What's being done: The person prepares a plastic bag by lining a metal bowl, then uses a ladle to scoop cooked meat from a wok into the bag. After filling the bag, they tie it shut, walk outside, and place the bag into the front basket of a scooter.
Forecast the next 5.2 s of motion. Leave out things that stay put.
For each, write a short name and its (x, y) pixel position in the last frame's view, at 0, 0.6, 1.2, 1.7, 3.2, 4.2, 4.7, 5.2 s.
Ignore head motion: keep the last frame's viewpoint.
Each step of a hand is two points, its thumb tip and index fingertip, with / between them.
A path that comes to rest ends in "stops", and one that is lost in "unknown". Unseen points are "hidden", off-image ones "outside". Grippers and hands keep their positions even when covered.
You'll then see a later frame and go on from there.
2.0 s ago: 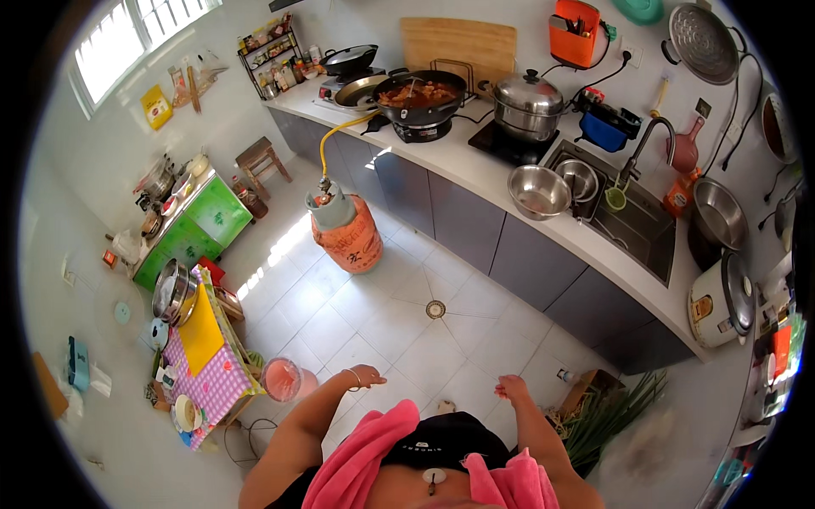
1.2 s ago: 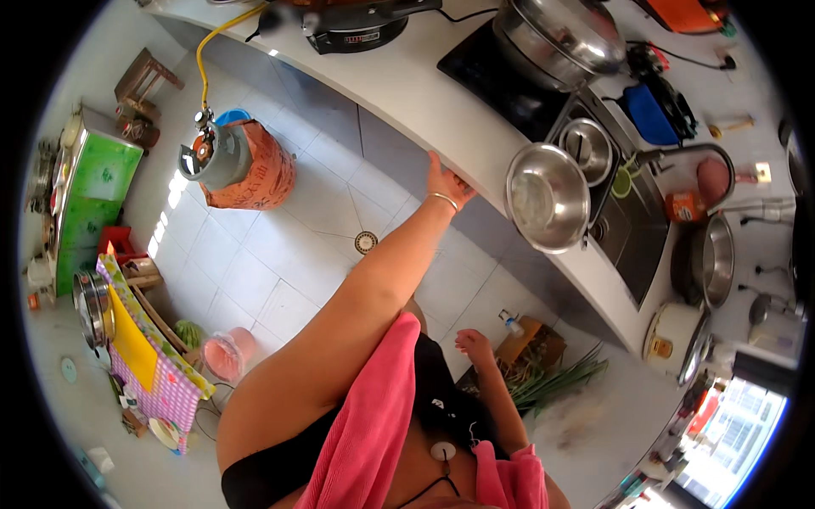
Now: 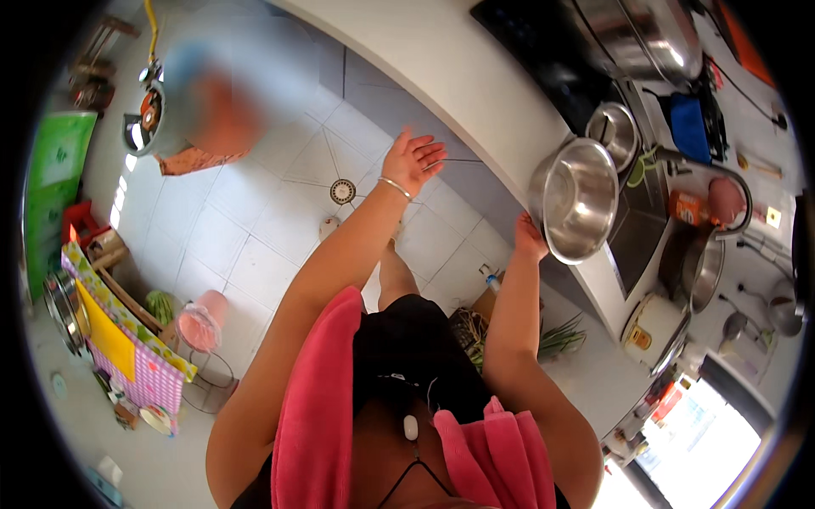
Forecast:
gray cabinet door: (490, 204) (474, 233) (424, 227) stops
bunch of clear plastic bags: hidden hidden (494, 165) (499, 189) (484, 245) (499, 244) (489, 259) (480, 251)
left hand: (408, 125)/(435, 140) (496, 287)/(484, 268) (446, 261)/(446, 246) (477, 204)/(468, 205) (446, 226)/(450, 225) (491, 253)/(497, 246) (471, 240)/(475, 233) (478, 248)/(468, 241)
right hand: (555, 221)/(553, 209) (453, 322)/(444, 316) (501, 167)/(512, 161) (525, 213)/(522, 200) (573, 290)/(574, 290) (503, 265)/(505, 266) (527, 273)/(524, 276) (567, 284)/(565, 283)

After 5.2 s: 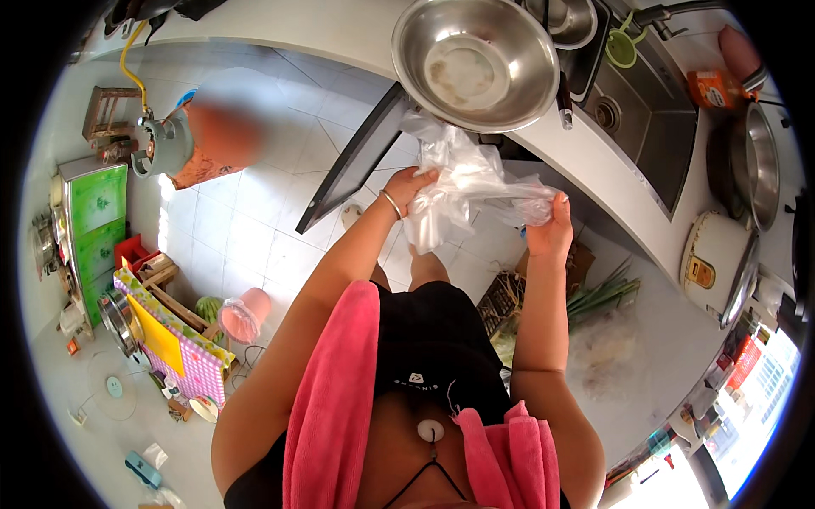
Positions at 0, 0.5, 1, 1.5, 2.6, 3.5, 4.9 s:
gray cabinet door: (354, 162) (354, 162) (354, 162) (354, 162) (354, 162) (364, 146) (474, 153)
bunch of clear plastic bags: (446, 181) (438, 191) (446, 186) (412, 198) (426, 183) hidden hidden
clear plastic bag: (522, 201) (508, 236) (538, 235) (527, 230) (521, 225) hidden (519, 282)
clear plastic bag: hidden hidden (487, 205) (506, 201) (508, 227) hidden (524, 287)
left hand: (436, 175)/(434, 174) (429, 188)/(416, 193) (433, 168)/(410, 190) (402, 182)/(390, 187) (431, 183)/(422, 188) (340, 190)/(330, 176) (519, 171)/(518, 151)
right hand: (561, 196)/(556, 194) (543, 207)/(550, 201) (505, 211)/(503, 206) (583, 213)/(579, 210) (482, 214)/(496, 179) (458, 56)/(462, 39) (538, 282)/(538, 274)

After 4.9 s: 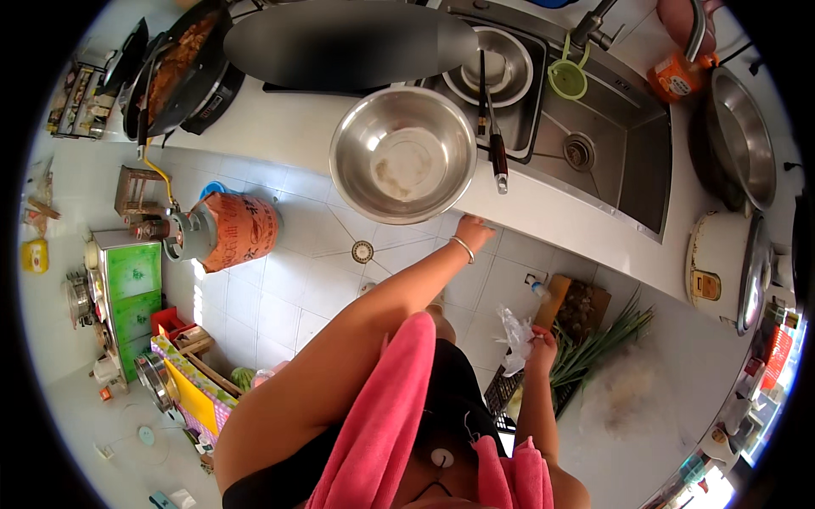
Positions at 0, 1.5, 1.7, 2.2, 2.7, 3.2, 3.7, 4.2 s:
clear plastic bag: (514, 338) (265, 158) (263, 157) (298, 97) (264, 82) (291, 89) (280, 115) (309, 107)
clear plastic bag: (514, 344) (230, 106) stops
left hand: (492, 235)/(490, 215) (225, 147)/(276, 117) (240, 157)/(283, 110) (258, 81)/(263, 85) (240, 80)/(245, 87) (247, 102)/(253, 104) (286, 149)/(282, 139) (266, 106)/(270, 107)
right hand: (534, 335)/(533, 328) (277, 94)/(278, 69) (261, 94)/(250, 65) (409, 74)/(407, 81) (334, 101)/(312, 132) (314, 122)/(319, 127) (300, 130)/(308, 134) (392, 97)/(375, 108)

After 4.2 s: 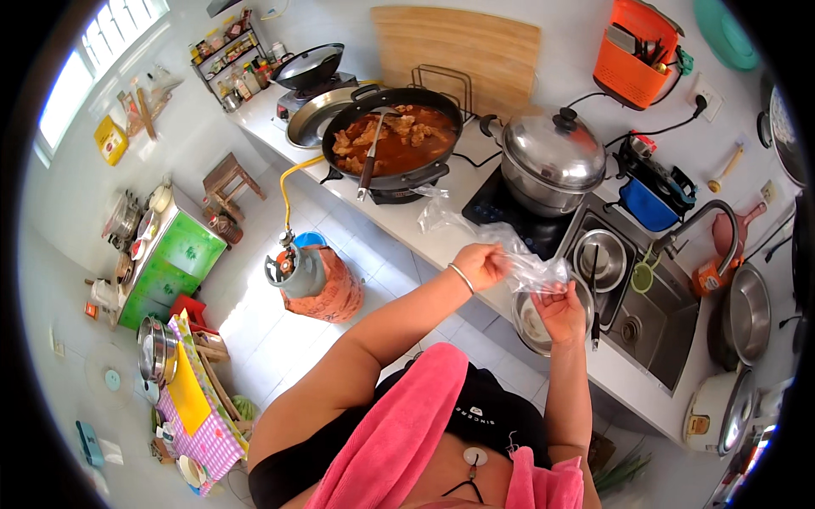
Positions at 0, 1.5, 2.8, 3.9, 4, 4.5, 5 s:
clear plastic bag: (522, 261) (563, 317) (548, 311) stops
clear plastic bag: (439, 213) (439, 213) (439, 213) (439, 213) (439, 204) (476, 245) (471, 251)
left hand: (498, 244)/(502, 247) (536, 260)/(529, 260) (515, 276)/(517, 269) (430, 225)/(417, 218) (432, 221)/(417, 214) (440, 252)/(443, 240) (434, 238)/(427, 239)
right hand: (573, 281)/(565, 284) (617, 335)/(617, 326) (585, 333)/(585, 322) (585, 367)/(582, 360) (583, 348)/(580, 342) (509, 265)/(516, 252) (558, 252)/(564, 248)

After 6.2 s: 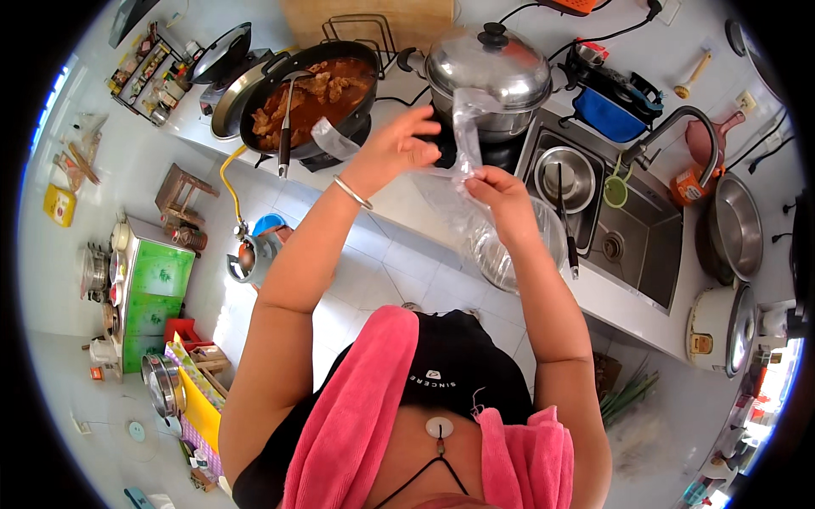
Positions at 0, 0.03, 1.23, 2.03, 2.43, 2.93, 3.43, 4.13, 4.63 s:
clear plastic bag: (458, 172) (461, 172) (474, 162) (489, 166) (503, 186) (510, 209) (522, 206) (521, 239) (527, 239)
left hand: (435, 153)/(437, 123) (435, 162)/(438, 135) (476, 195)/(463, 191) (489, 204)/(477, 201) (466, 175)/(460, 180) (452, 163)/(437, 163) (454, 159)/(452, 156) (493, 208)/(486, 215) (500, 210)/(484, 192)
right hand: (470, 183)/(466, 180) (475, 183)/(471, 181) (483, 185)/(480, 187) (500, 199)/(500, 197) (540, 198)/(537, 196) (569, 232)/(577, 218) (595, 216)/(597, 197) (572, 248)/(565, 248) (557, 253)/(567, 231)

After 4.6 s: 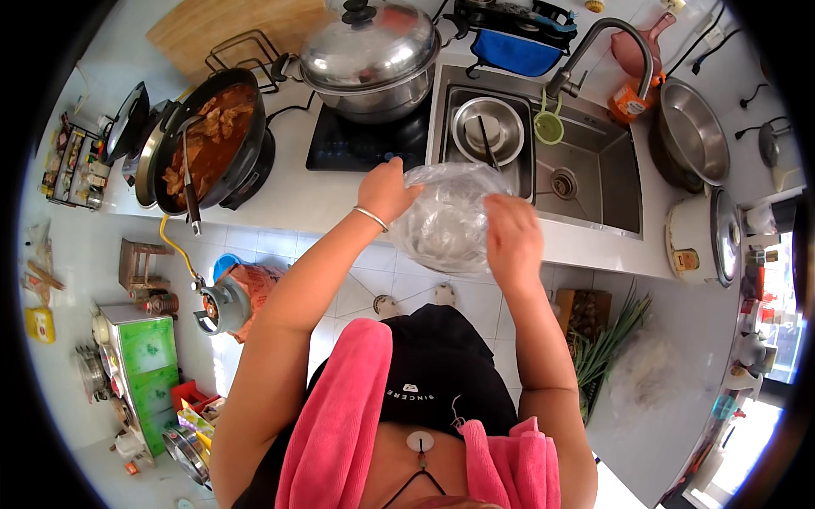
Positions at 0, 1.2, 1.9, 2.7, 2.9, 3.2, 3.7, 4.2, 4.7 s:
left hand: (419, 189)/(398, 176) (396, 200)/(395, 205) (415, 260)/(414, 252) (426, 262)/(431, 255) (421, 277)/(427, 269) (411, 283)/(416, 277) (402, 252)/(395, 253) (390, 237)/(392, 235) (382, 244)/(384, 240)
right hand: (488, 220)/(491, 194) (500, 189)/(500, 179) (511, 253)/(509, 245) (496, 277)/(495, 271) (487, 284)/(488, 277) (481, 281)/(480, 278) (481, 275)/(478, 270) (479, 274)/(474, 269) (476, 268)/(470, 263)

